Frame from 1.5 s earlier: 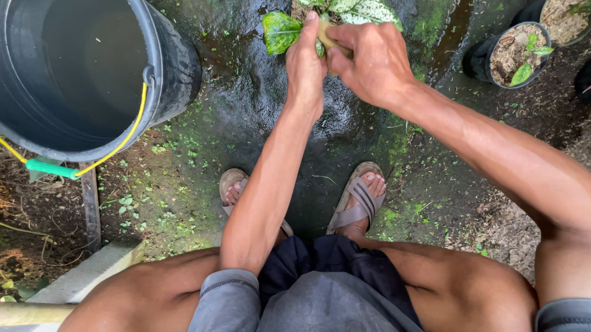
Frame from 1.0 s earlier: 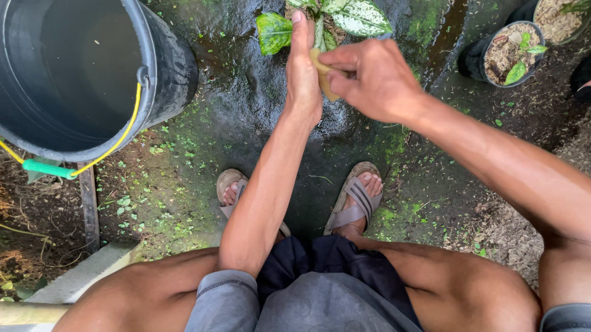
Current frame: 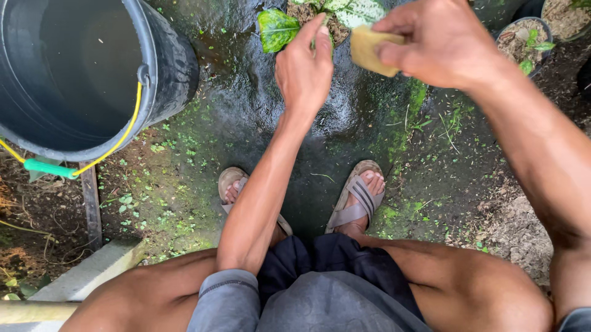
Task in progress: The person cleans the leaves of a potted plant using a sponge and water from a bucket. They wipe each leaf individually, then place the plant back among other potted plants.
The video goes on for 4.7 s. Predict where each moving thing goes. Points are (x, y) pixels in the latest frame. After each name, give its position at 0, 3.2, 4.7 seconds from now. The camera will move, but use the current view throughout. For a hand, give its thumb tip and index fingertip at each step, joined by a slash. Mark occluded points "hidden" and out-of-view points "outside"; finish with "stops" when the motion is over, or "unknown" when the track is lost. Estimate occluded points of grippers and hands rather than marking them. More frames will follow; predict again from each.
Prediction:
yellow sponge: (374, 51) hidden (309, 57)
left hand: (322, 37)/(318, 22) (250, 43)/(273, 31) (262, 30)/(314, 29)

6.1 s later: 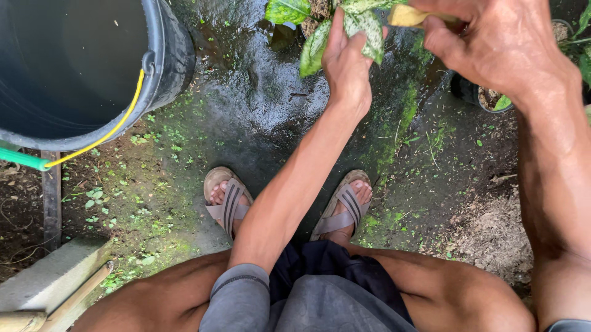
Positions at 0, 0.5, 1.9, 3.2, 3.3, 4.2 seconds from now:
yellow sponge: (408, 16) (343, 32) (339, 54) (396, 79) (398, 79) (355, 18)
left hand: (364, 33)/(339, 10) (348, 48)/(329, 20) (306, 26)/(332, 16) (357, 40)/outside (352, 42)/(360, 1) (342, 18)/outside
right hand: (432, 29)/(423, 7) (371, 40)/(358, 26) (366, 64)/(347, 47) (411, 76)/(406, 63) (413, 76)/(406, 64) (368, 17)/(368, 5)

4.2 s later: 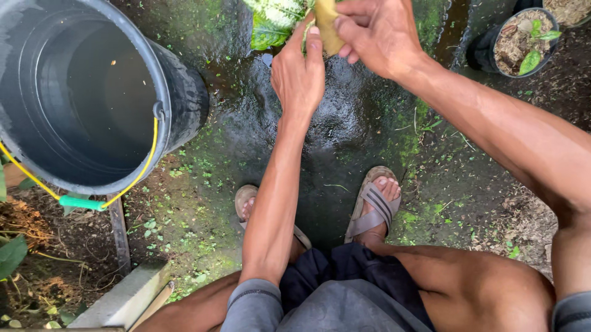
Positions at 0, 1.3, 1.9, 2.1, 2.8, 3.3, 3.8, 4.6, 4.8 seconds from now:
yellow sponge: (328, 26) (334, 37) (325, 87) (349, 80) hidden hidden (380, 30) outside outside
potted plant with white-speckled leaves: (307, 13) (307, 13) (307, 13) (307, 13) (312, 28) (312, 25) (315, 37) (291, 24) (291, 24)
left hand: (313, 31)/(308, 12) (306, 40)/(321, 40) (302, 30)/(315, 30) (312, 35)/(306, 20) (353, 111)/(358, 95) (309, 78)/(308, 70) (268, 37)/(259, 22) (294, 23)/(311, 45) (323, 28)/(327, 35)
right hand: (338, 22)/(339, 11) (343, 42)/(335, 34) (332, 79)/(316, 60) (369, 78)/(358, 62) outside outside (381, 39)/(368, 31) outside (415, 4)/outside

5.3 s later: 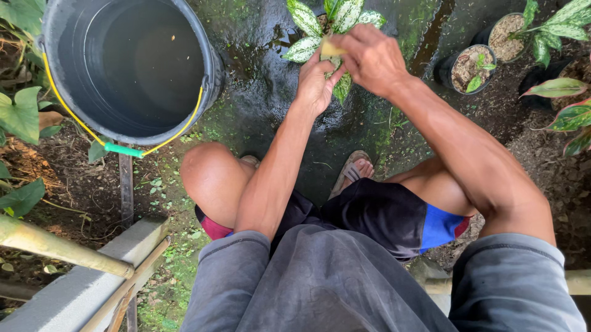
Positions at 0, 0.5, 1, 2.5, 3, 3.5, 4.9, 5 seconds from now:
yellow sponge: (331, 48) (330, 50) (327, 45) (357, 60) (337, 37) (334, 29) hidden hidden
left hand: (335, 66)/(327, 42) (335, 69)/(327, 38) (318, 53)/(326, 49) (335, 49)/(335, 38) unknown
right hand: (347, 57)/(336, 42) (343, 56)/(334, 42) (345, 63)/(334, 48) (368, 60)/(366, 52) (339, 38)/(349, 37) (336, 36)/(337, 37) unknown

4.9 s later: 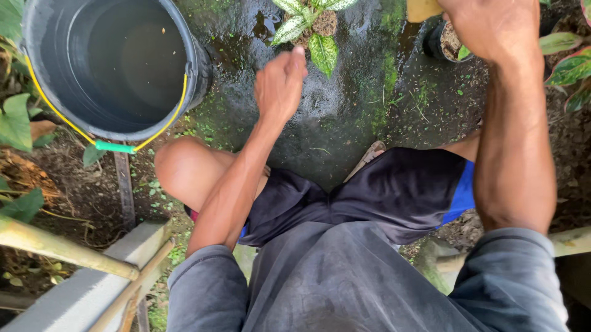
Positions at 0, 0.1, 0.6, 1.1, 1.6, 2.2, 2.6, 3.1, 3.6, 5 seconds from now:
yellow sponge: hidden hidden (346, 24) (309, 41) (316, 29) (313, 45) (311, 75) (378, 43) (338, 43) (329, 38)
left hand: (298, 44)/(300, 60) (304, 55)/(308, 72) (322, 43)/(309, 36) (319, 51)/(312, 31) (320, 54)/(313, 29) (290, 37)/(311, 37) (293, 38)/(308, 35) (333, 58)/(321, 28) (317, 47)/(312, 32) (278, 44)/(297, 40)

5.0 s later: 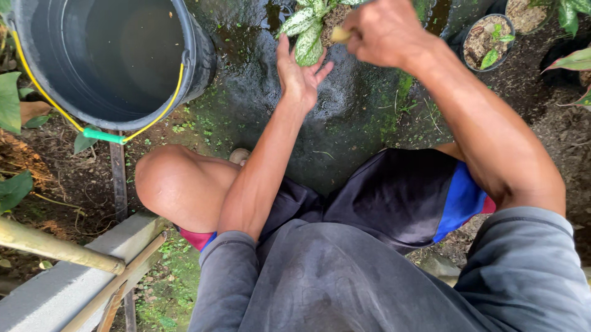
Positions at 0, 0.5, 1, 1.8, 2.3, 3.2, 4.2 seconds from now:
yellow sponge: (341, 35) (366, 13) (321, 35) (321, 74) (335, 32) (327, 46) (380, 55)
left hand: (285, 39)/(306, 35) (336, 44)/(334, 43) (322, 51)/(326, 34) (292, 35)/(318, 41) (324, 48)/(324, 32) (287, 39)/(320, 32) (338, 55)/(333, 23)
right hand: (357, 40)/(348, 31) (386, 20)/(379, 11) (345, 38)/(329, 29) (343, 77)/(326, 73) (356, 40)/(345, 25) (351, 50)/(335, 41) (391, 50)/(385, 34)

